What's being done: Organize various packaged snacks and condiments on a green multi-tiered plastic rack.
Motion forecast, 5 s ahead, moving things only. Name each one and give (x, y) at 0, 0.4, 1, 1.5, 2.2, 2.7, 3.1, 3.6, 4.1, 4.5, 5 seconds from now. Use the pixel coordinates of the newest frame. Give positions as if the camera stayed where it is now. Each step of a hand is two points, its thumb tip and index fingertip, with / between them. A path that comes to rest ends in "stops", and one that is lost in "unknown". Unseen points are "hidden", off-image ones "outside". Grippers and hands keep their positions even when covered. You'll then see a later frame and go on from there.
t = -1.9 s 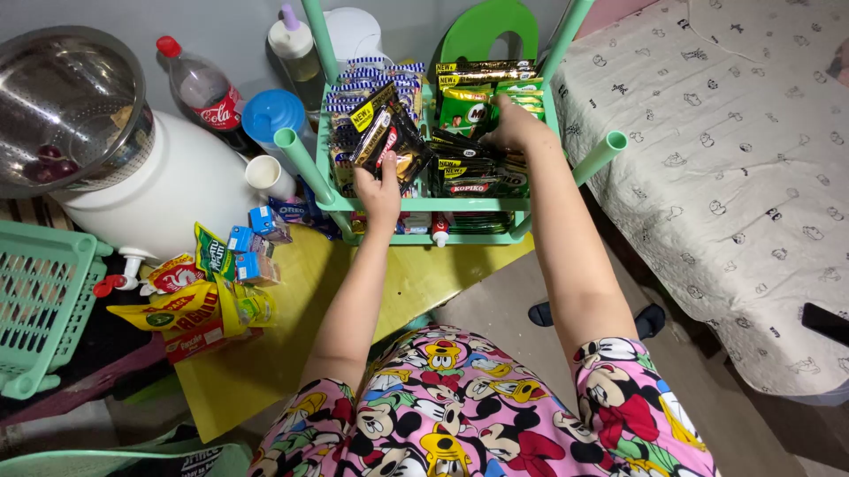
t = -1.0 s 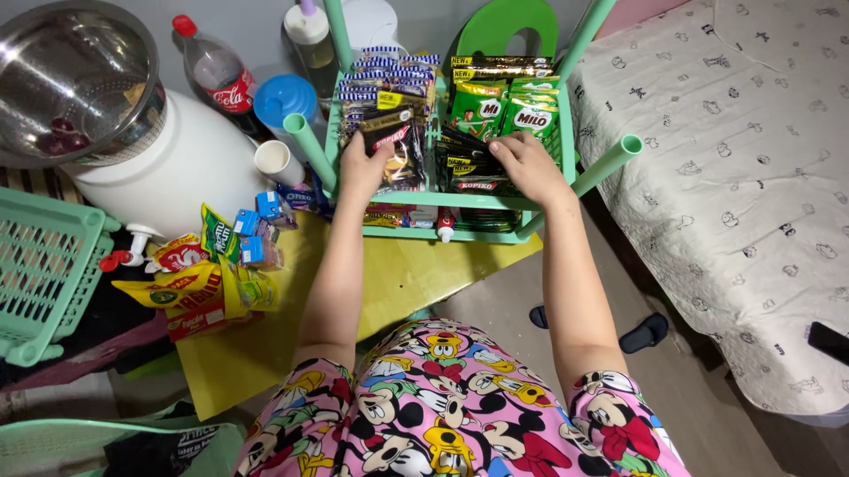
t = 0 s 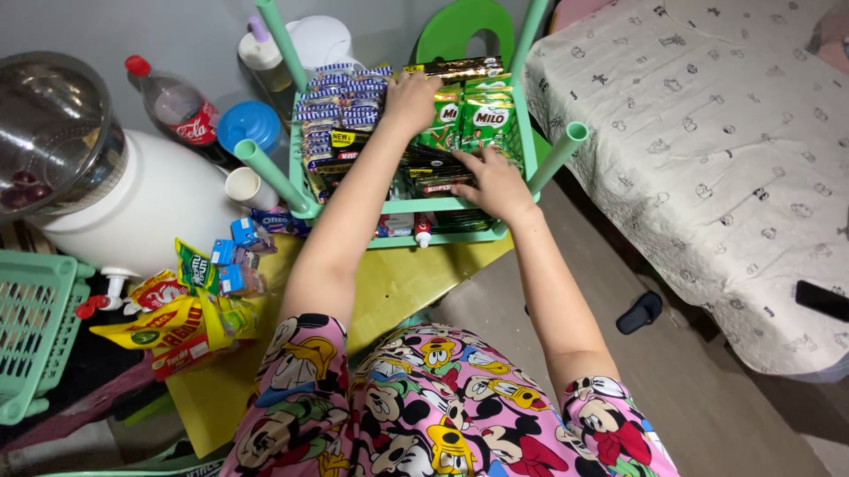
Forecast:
green Milo sachet: (442, 117) (463, 104) (504, 116) (515, 107) stops
green Milo sachet: hidden hidden (433, 102) (439, 121) (452, 117) (503, 132) (505, 141) (482, 169) stops
left hand: (427, 101)/(439, 80) (450, 94)/(446, 79) (490, 113)/(497, 101) (438, 95)/(446, 90) (442, 110)/(440, 97) (489, 116)/(494, 106) (488, 146)/(501, 127) (496, 142)/(511, 127) (495, 118)/(474, 107) (466, 154)/(452, 128) (432, 125)/(430, 109)
right hand: (454, 192)/(456, 151) (454, 188)/(455, 153) (459, 190)/(462, 147) (476, 191)/(478, 150) (486, 189)/(484, 151) (491, 188)/(485, 156) (504, 175)/(495, 160) (495, 172)/(511, 137) (498, 177)/(500, 136) (485, 167)/(502, 129) (490, 165)/(500, 132)

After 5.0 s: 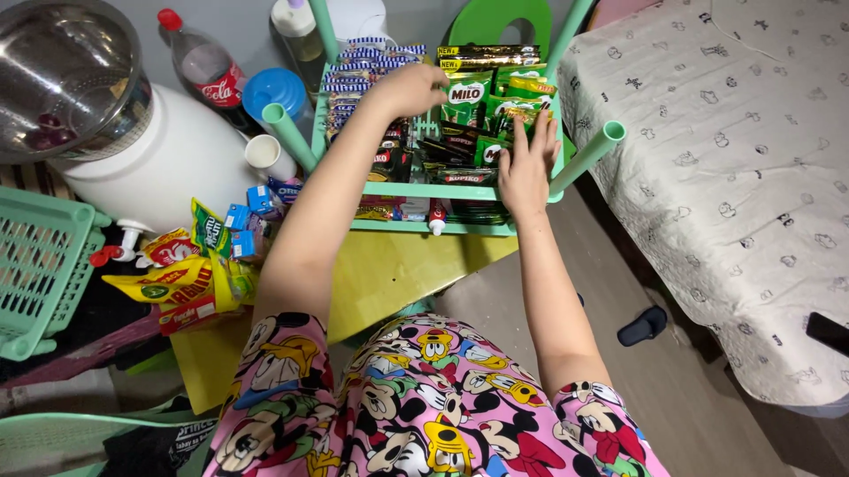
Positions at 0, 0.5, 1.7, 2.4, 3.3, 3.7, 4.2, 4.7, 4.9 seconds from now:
green Milo sachet: (464, 99) (469, 92) (482, 85) (548, 162) (557, 202) (549, 187) (528, 153) (527, 159) (522, 154)
left hand: (448, 103)/(449, 86) (455, 82)/(469, 64) (461, 71)/(462, 60) (523, 139)/(525, 139) (517, 151)/(526, 154) (544, 151)/(543, 148) (510, 147)/(511, 133) (507, 152)/(507, 154) (510, 148)/(511, 147)
right hand: (503, 151)/(517, 117) (514, 155)/(518, 120) (528, 169)/(537, 146) (563, 200)/(569, 191) (569, 225)/(578, 216) (552, 213)/(566, 206) (515, 203)/(520, 187) (511, 188)/(529, 165) (509, 173)/(534, 142)

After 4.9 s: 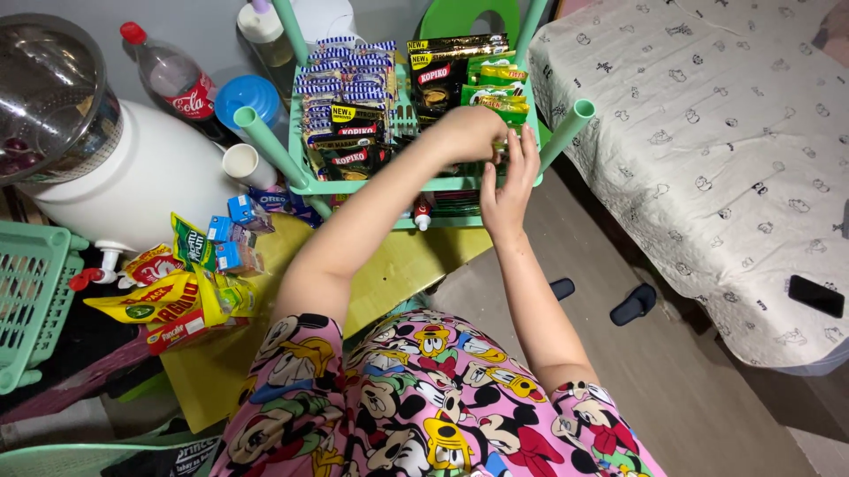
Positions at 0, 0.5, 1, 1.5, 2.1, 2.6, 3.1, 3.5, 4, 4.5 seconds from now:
black Kopiko sachet: (357, 125) (357, 138) (349, 131) (413, 72) (447, 89) (433, 94) (433, 94) (433, 94) hidden hidden
black Kopiko sachet: (349, 160) (349, 160) (349, 160) (349, 160) (349, 160) (349, 160) (343, 162) (400, 77) (446, 97) (432, 92)
left hand: (490, 139)/(491, 139) (373, 117)/(373, 102) (348, 118)/(353, 111) (406, 52)/(408, 49) (441, 72)/(449, 70) (393, 100)/(391, 100) (355, 151)/(351, 136) (399, 55)/(397, 47) (441, 83)/(442, 76) (410, 98)/(409, 76)
right hand: (491, 163)/(512, 131) (448, 161)/(443, 145) (415, 166)/(433, 120) (473, 145)/(482, 118) (483, 146)/(493, 115) (476, 144)/(489, 113) stops

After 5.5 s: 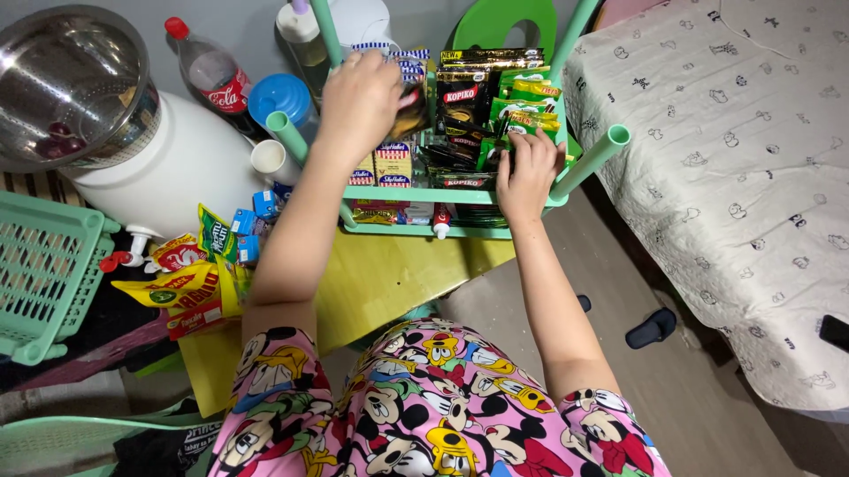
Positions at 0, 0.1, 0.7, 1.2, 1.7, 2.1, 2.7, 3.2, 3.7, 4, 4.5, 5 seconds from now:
black Kopiko sachet: (409, 109) (438, 84) (468, 114) (471, 108) hidden hidden hidden hidden hidden hidden hidden hidden
stack of black Kopiko sachets: (459, 174) (459, 174) (459, 174) (459, 174) (459, 174) (458, 172) (455, 161) (466, 163) (467, 157) (464, 158) (463, 159) (474, 161)
left hand: (400, 91)/(393, 91) (423, 67)/(418, 63) (465, 99)/(467, 94) (467, 140)/(469, 121) (457, 112)/(455, 96) (468, 168)/(457, 128) (435, 150)/(442, 122) (471, 166)/(441, 99) (469, 152)/(432, 99) (473, 146)/(421, 100) (453, 120)/(421, 117) (448, 104)/(434, 108)
right hand: (503, 153)/(511, 134) (504, 152)/(510, 137) (502, 153)/(511, 135) (502, 154)/(509, 137) (499, 159)/(507, 138) (498, 158)/(506, 138) (497, 159)/(506, 136) (495, 160)/(494, 143) (512, 147)/(510, 138) (500, 136)/(527, 91) (508, 165)/(534, 124) (500, 180)/(525, 130)

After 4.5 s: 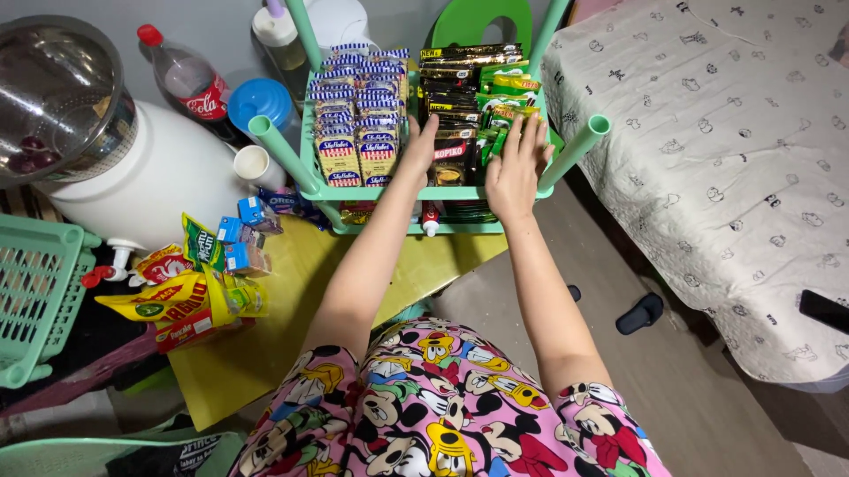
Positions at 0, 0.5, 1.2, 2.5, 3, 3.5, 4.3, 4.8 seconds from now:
left hand: (441, 114)/(409, 112) (435, 98)/(422, 102) (432, 81)/(438, 95) (457, 152)/(432, 115) (450, 158)/(431, 119) (353, 210)/(350, 197) (317, 224)/(318, 201) (337, 223)/(332, 205)
right hand: (497, 157)/(522, 116) (490, 172)/(512, 122) (487, 163)/(515, 119) (481, 164)/(505, 120) (475, 162)/(500, 127) (357, 212)/(354, 182) (317, 257)/(306, 224) (326, 249)/(318, 216)

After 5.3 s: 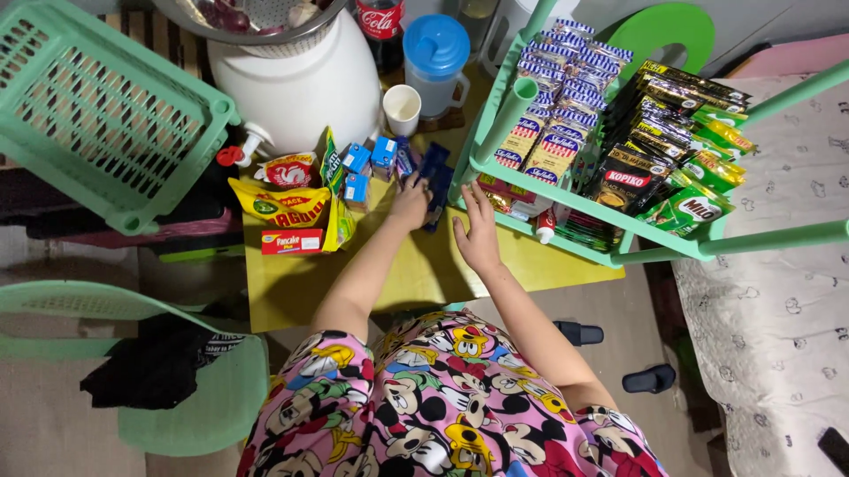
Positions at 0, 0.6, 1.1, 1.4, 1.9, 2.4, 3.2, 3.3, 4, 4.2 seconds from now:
blue Oreo pack: (431, 172) (433, 226) (431, 241) (423, 244) (414, 223) (480, 202) (641, 166) (653, 166) (614, 141) (572, 138)
blue and pink Oreo pack: (438, 201) (445, 241) (449, 253) (440, 256) (452, 242) (597, 244) (830, 215) (832, 207) stops
blue Oreo pack: (406, 162) (408, 207) (412, 239) (410, 239) (404, 221) hidden hidden hidden (712, 169) (714, 171)
left hand: (435, 215)/(429, 199) (420, 235)/(415, 222) (428, 252)/(403, 218) (427, 254)/(401, 224) (415, 241)/(397, 199) (482, 235)/(472, 173) (623, 182)/(638, 139) (641, 180)/(656, 143) (603, 169)/(617, 125) (572, 156)/(584, 122)
right hand: (455, 220)/(465, 185) (438, 243)/(454, 221) (443, 235)/(437, 238) (433, 239)/(429, 235) (427, 230)/(423, 219) (500, 217)/(492, 197) (665, 169)/(652, 150) (675, 168)/(655, 152) (663, 181)/(649, 166) (665, 186)/(651, 169)

